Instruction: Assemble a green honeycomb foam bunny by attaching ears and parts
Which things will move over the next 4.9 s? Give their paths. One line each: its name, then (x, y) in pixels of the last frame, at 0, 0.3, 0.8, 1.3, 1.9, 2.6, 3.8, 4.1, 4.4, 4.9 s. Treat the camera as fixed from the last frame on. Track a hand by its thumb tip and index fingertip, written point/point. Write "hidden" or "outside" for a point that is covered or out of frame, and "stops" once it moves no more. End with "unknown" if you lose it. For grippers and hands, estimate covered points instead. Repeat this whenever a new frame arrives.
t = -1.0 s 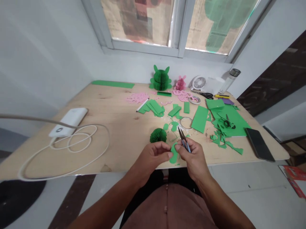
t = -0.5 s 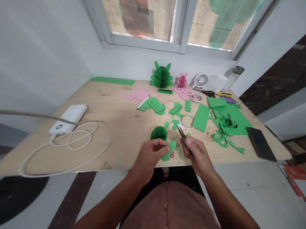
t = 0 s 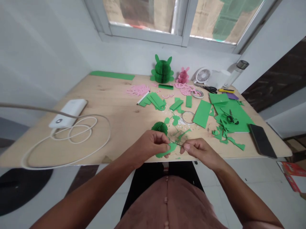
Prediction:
blue-handled thread snips: (184, 147) (184, 148) (184, 148) (191, 142) (192, 139) (200, 141) stops
green foam bunny ear: (168, 149) (168, 150) (169, 151) (169, 149) (172, 148) (177, 150) (174, 145) (172, 142) (165, 137) (139, 131)
green foam bunny ear: (168, 149) (168, 150) (169, 151) (169, 149) (172, 148) (176, 149) (174, 145) (172, 142) (169, 138) (174, 130)
left hand: (173, 148)/(170, 148) (174, 149)/(170, 150) (174, 150)/(171, 151) (174, 148)/(171, 149) (175, 145)/(170, 145) (179, 151)/(176, 149) (170, 154)/(170, 151) (168, 146)/(168, 148) (164, 142)/(164, 145) (139, 135)/(139, 132)
right hand: (183, 146)/(182, 157) (183, 147)/(182, 158) (183, 147)/(182, 158) (191, 141)/(188, 152) (190, 141)/(192, 137) (178, 152)/(180, 156) (173, 148)/(179, 153) (170, 145)/(177, 151) (169, 140)/(171, 144) (174, 130)/(178, 135)

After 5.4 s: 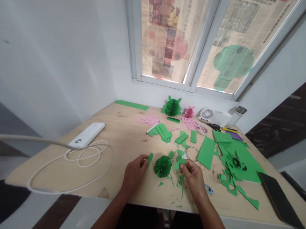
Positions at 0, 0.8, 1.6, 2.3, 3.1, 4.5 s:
green foam bunny ear: (150, 158) (157, 157) stops
green foam bunny ear: (180, 164) (180, 158) (178, 160) (176, 160) (173, 162) (176, 159)
green honeycomb ball: (163, 167) (163, 167) (164, 166) (164, 166) (164, 166) (170, 163)
left hand: (148, 161)/(150, 160) (149, 156)/(152, 153) (164, 172)/(163, 157) (163, 173)/(163, 158) (164, 173)/(163, 157) (168, 172)/(167, 156)
right hand: (180, 163)/(184, 172) (180, 159)/(183, 166) (180, 162)/(178, 162) (177, 163)/(173, 162) (174, 165)/(170, 163) (176, 161)/(175, 164)

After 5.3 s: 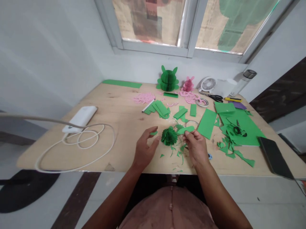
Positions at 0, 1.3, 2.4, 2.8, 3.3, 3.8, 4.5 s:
green foam bunny ear: (153, 134) (152, 135) (154, 146) (157, 148) (159, 151) stops
green foam bunny ear: (186, 130) (166, 149) stops
left hand: (158, 137)/(157, 129) (148, 136)/(148, 135) (158, 146)/(155, 149) (160, 148)/(157, 149) (162, 148)/(161, 150) stops
right hand: (185, 131)/(186, 133) (165, 150)/(167, 154) (165, 148)/(166, 143) (165, 150)/(165, 145) (166, 149)/(168, 152) (166, 148)/(170, 153) (165, 148)/(171, 153)

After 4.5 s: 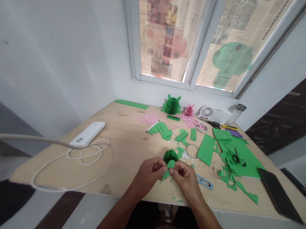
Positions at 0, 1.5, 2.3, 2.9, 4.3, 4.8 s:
blue-handled thread snips: (203, 181) (203, 181) (203, 181) (203, 181) (200, 177) (209, 178)
green foam bunny ear: (169, 169) (169, 167) (171, 167) (170, 168) (166, 169) (161, 161)
green foam bunny ear: (169, 169) (169, 167) (171, 167) (170, 168) (166, 169) (161, 161)
left hand: (169, 168)/(166, 172) (168, 166)/(168, 170) (169, 168)/(168, 171) (170, 170)/(169, 173) (167, 167)/(164, 168) (164, 154)/(161, 159)
right hand: (169, 168)/(174, 175) (170, 167)/(172, 171) (172, 166)/(174, 169) (172, 168)/(173, 171) (200, 180)/(201, 178) (210, 183)/(208, 175)

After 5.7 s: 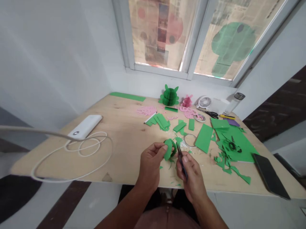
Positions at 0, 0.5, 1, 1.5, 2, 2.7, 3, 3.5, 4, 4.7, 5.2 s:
blue-handled thread snips: (182, 160) (176, 155) (177, 154) (177, 153) (178, 153) (183, 155) (184, 159) (185, 164) (187, 166) (188, 166) (189, 158)
green foam bunny ear: (168, 149) (170, 149) (171, 150) (172, 150) (171, 151) (169, 154) (169, 158) (171, 163) (173, 166) (173, 167) (171, 163)
green foam bunny ear: (168, 149) (170, 149) (171, 150) (172, 150) (171, 151) (169, 154) (169, 158) (171, 163) (173, 166) (173, 167) (171, 163)
left hand: (169, 147)/(167, 148) (171, 148)/(169, 148) (172, 148)/(171, 149) (173, 148)/(170, 149) (173, 149)/(170, 150) (173, 152)/(169, 154) (172, 159)/(168, 159) (172, 165)/(170, 167) (172, 167)/(171, 170) (172, 168)/(171, 172) (174, 163)/(171, 165)
right hand: (183, 155)/(176, 157) (178, 154)/(174, 157) (179, 153)/(175, 156) (180, 153)/(176, 159) (180, 155)/(176, 161) (184, 155)/(179, 158) (185, 159)/(181, 165) (185, 166)/(181, 169) (186, 169)/(185, 174) (187, 171)/(186, 174) (189, 161)/(185, 162)

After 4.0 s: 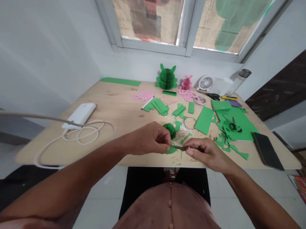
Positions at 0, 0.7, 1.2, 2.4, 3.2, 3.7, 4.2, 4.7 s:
blue-handled thread snips: (185, 149) (187, 149) (188, 141) (180, 139) (183, 142) (183, 143) stops
green foam bunny ear: (171, 149) (171, 150) (169, 147) (170, 140) (170, 142) stops
green foam bunny ear: (171, 149) (171, 150) (169, 147) (170, 140) (170, 142) stops
left hand: (170, 150)/(169, 153) (170, 151)/(170, 155) (172, 146)/(169, 148) (174, 138)/(172, 140) (174, 141)/(169, 143) (174, 143)/(171, 144) (173, 144)/(171, 144) (172, 146)/(170, 147)
right hand: (185, 151)/(184, 156) (186, 153)/(185, 156) (188, 144)/(184, 144) (183, 140)/(176, 146) (185, 142)/(182, 150) (184, 143)/(180, 150) stops

